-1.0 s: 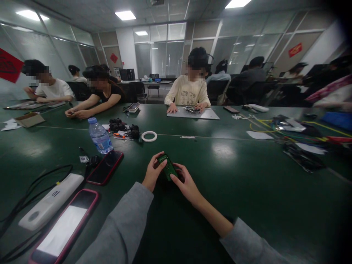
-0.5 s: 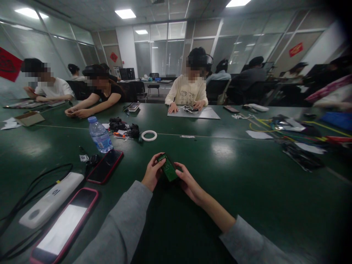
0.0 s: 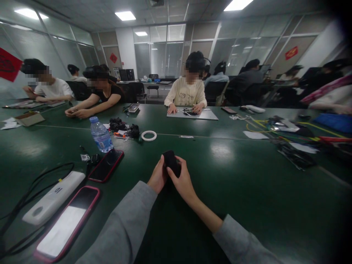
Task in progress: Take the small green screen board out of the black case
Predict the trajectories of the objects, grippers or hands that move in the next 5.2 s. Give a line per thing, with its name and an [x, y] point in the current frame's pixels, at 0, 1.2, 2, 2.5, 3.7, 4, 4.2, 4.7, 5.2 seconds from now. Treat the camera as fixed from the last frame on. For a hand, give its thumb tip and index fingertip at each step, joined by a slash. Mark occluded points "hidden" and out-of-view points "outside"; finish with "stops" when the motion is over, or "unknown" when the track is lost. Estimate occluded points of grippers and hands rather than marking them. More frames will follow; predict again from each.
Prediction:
black plastic case: [172, 164] [175, 163] [176, 163] [179, 162] [265, 172] [300, 176] stops
left hand: [163, 156]/[170, 156] [155, 156]/[167, 155] [153, 155]/[163, 153] [154, 156]/[165, 154] [151, 155]/[163, 154] [152, 155]/[163, 154] [154, 155]/[164, 155] [157, 155]/[170, 157] [160, 156]/[169, 156]
right hand: [170, 168]/[176, 157] [177, 168]/[180, 153] [185, 161]/[180, 154] [175, 170]/[181, 156] unknown

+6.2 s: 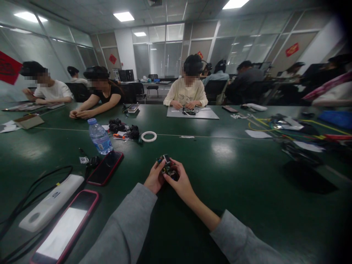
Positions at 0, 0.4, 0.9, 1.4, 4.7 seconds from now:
small green circuit board with screen: [167, 165] [165, 166] [172, 165] [172, 168] [269, 155]
black plastic case: [308, 177] [308, 177] [308, 177] [308, 177] [269, 158]
right hand: [166, 175]/[171, 160] [165, 176]/[170, 161] [177, 167]/[168, 167] [167, 178]/[169, 166] [262, 166]/[280, 156]

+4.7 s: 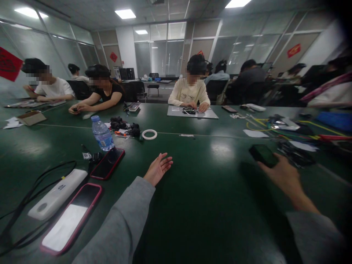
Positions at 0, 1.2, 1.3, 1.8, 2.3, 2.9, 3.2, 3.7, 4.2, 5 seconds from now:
small green circuit board with screen: [263, 153] [169, 162] [169, 162] [166, 160] [166, 160] [171, 159] [169, 164] [163, 163] [162, 165] [162, 166]
black plastic case: [263, 155] [169, 163] [169, 163] [167, 161] [167, 160] [172, 159] [174, 160] [164, 164] [168, 165] [173, 161]
left hand: [161, 154]/[166, 154] [172, 165]/[165, 152] [172, 165]/[165, 152] [169, 163]/[161, 150] [169, 164]/[163, 150] [165, 158]/[162, 151] [164, 155]/[170, 155] [153, 154]/[169, 155] stops
right hand: [257, 163]/[274, 154] [172, 174]/[174, 159] [172, 174]/[174, 159] [174, 167]/[176, 158] [172, 169]/[173, 159] [177, 165]/[180, 156] [175, 169]/[179, 157] [164, 178]/[168, 162] [170, 174]/[172, 158] [179, 165]/[175, 155]

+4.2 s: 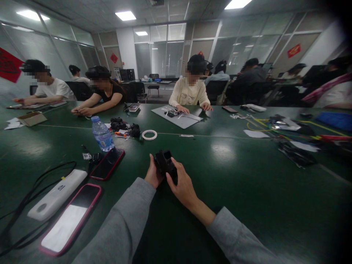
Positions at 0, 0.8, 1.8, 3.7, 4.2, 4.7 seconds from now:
black plastic case: [168, 165] [173, 161] [175, 163] hidden [298, 172] [298, 172]
right hand: [170, 174]/[172, 158] [179, 165]/[175, 155] [184, 161]/[181, 157] unknown

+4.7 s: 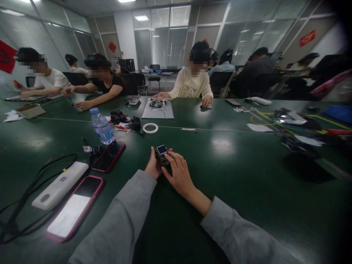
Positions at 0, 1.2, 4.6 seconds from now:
small green circuit board with screen: [163, 155] [166, 154] [266, 149]
black plastic case: [307, 167] [307, 167] [266, 151]
right hand: [164, 167]/[164, 155] [166, 169]/[168, 152] [249, 156]/[263, 147]

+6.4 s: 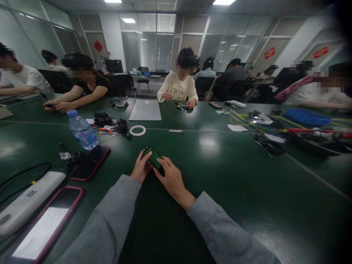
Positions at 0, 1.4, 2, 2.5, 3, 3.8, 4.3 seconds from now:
small green circuit board with screen: [153, 158] [156, 159] [160, 159] [160, 157] [163, 158] [157, 160] [153, 162]
black plastic case: [153, 159] [156, 159] [159, 157] [159, 157] [160, 160] [157, 161] [167, 150]
left hand: [151, 154]/[150, 150] [150, 153]/[150, 149] [157, 161]/[156, 155] [159, 162]/[155, 154] [147, 150]/[153, 152] [146, 151]/[160, 153] [144, 151]/[157, 150]
right hand: [157, 169]/[157, 160] [158, 165]/[159, 159] [168, 157]/[164, 159] [167, 159]/[164, 157] [166, 158]/[162, 156] [153, 169]/[161, 153] [171, 154]/[172, 143]

